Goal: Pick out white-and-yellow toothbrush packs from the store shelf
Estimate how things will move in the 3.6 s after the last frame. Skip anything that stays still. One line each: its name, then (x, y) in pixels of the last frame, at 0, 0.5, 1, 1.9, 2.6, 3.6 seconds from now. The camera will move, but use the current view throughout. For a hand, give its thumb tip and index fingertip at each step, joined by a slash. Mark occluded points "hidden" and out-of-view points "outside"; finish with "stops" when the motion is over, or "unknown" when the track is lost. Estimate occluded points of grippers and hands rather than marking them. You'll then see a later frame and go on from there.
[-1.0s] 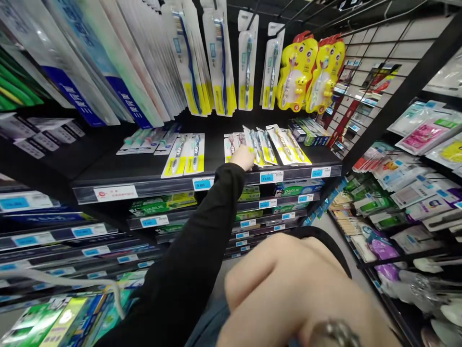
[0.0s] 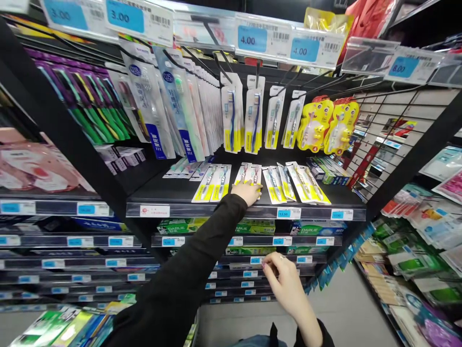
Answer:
white-and-yellow toothbrush packs, red brushes: (249, 177) (241, 179) (238, 184) (246, 183) (232, 187) (232, 187)
white-and-yellow toothbrush pack, dark-patterned brush: (220, 183) (220, 183) (220, 183) (220, 178) (240, 183) (274, 179)
left hand: (260, 192)/(262, 186) (253, 194)/(252, 185) (219, 194)/(216, 186) (223, 189)/(210, 185) (235, 179)/(236, 188) (281, 179)/(270, 179)
right hand: (266, 263)/(263, 270) (275, 260)/(272, 267) (246, 207)/(245, 197) (238, 199)/(243, 192) (260, 213)/(257, 209) (274, 248)/(268, 248)

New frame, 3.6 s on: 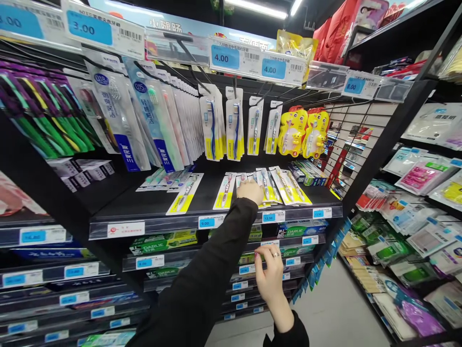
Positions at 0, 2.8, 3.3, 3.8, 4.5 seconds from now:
white-and-yellow toothbrush pack, blue brush: (273, 127) (266, 130) (289, 135) (272, 169) (244, 225)
white-and-yellow toothbrush pack, teal brush: hidden (262, 130) (279, 136) (259, 170) (227, 223)
right hand: (261, 254)/(255, 255) (259, 125)/(259, 124) (276, 125)/(271, 124) unknown

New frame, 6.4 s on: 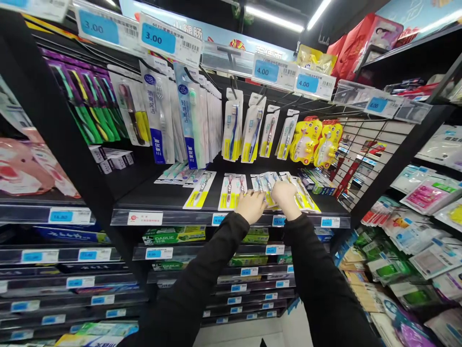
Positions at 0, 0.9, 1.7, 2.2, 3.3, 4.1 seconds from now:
white-and-yellow toothbrush pack, red brush: (269, 132) hidden (301, 137) (292, 165) (270, 236) (243, 191)
white-and-yellow toothbrush pack, gray brush: hidden hidden (290, 138) (273, 162) (227, 227) (176, 254)
left hand: (266, 202)/(266, 195) (234, 267)/(240, 267) (260, 278)/(265, 279) (263, 268)/(270, 266) (231, 260)/(230, 246) (176, 275)/(176, 267)

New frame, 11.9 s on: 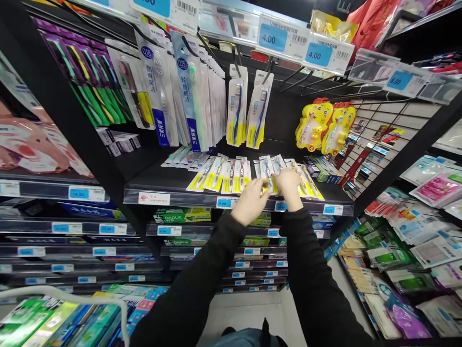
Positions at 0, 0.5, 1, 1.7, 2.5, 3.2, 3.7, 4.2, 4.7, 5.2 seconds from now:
white-and-yellow toothbrush pack, blue-green brush: (282, 172) (320, 176) (302, 199) (234, 237) (215, 238) (220, 235) hidden hidden hidden hidden
white-and-yellow toothbrush pack: (266, 173) (268, 170) (268, 184) (227, 233) (208, 241) (213, 236) (209, 241) (205, 247) (200, 253) (187, 227)
white-and-yellow toothbrush pack, teal-white brush: hidden hidden hidden (286, 177) (281, 178) (248, 208) (229, 242) (213, 247) (204, 259) (207, 244)
white-and-yellow toothbrush pack, blue-white brush: hidden hidden hidden hidden hidden hidden (269, 176) (267, 174) (272, 168) (253, 203)
left hand: (269, 191)/(270, 186) (279, 182)/(262, 168) (265, 208)/(274, 194) (243, 252)/(241, 232) (222, 254)/(231, 230) (224, 238)/(232, 233) (237, 263)/(242, 250) (222, 264)/(229, 248) (213, 272)/(222, 258) (215, 253)/(217, 244)
right hand: (273, 173)/(287, 171) (314, 187)/(317, 186) (300, 208)/(294, 206) (256, 228)/(247, 224) (276, 175)/(284, 176) (249, 218)/(247, 215) (261, 206)/(259, 213) (274, 179)/(274, 177) (280, 173)/(280, 171) (261, 224)/(260, 222)

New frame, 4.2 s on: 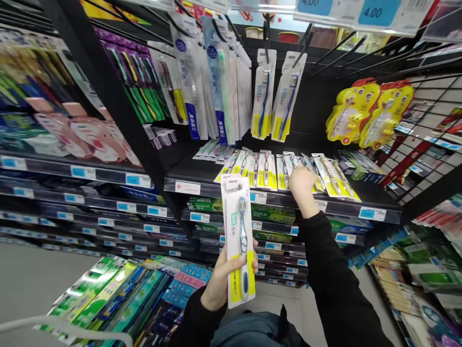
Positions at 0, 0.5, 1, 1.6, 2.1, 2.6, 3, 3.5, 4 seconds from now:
white-and-yellow toothbrush pack: (230, 238) (226, 243) (214, 217) (233, 222) hidden hidden hidden (230, 253) (234, 241)
white-and-yellow toothbrush pack, teal-white brush: (240, 241) (231, 253) (234, 237) (248, 230) (228, 248) (228, 261) (221, 263) (238, 255) (250, 246)
white-and-yellow toothbrush pack, blue-white brush: (292, 169) (298, 162) (281, 199) (258, 230) (238, 251) (241, 261) (237, 260) (248, 251) (256, 249)
white-and-yellow toothbrush pack, blue-white brush: hidden hidden (301, 176) (301, 176) (301, 176) (300, 170) (300, 165) (300, 196) (263, 244)
left hand: (247, 258)/(253, 242) (239, 264)/(247, 251) (240, 245)/(242, 237) (244, 254)/(243, 230) (246, 265)/(243, 243) (247, 271)/(240, 242) (243, 270)/(233, 243) (254, 259)/(239, 233) (258, 261)/(229, 227)
right hand: (300, 174)/(300, 172) (307, 168)/(307, 166) (287, 222)/(286, 220) (258, 258)/(263, 236) (251, 276)/(245, 253) (304, 176)/(305, 175) (307, 173)/(308, 168) (303, 206)/(302, 204) (263, 257)/(262, 246)

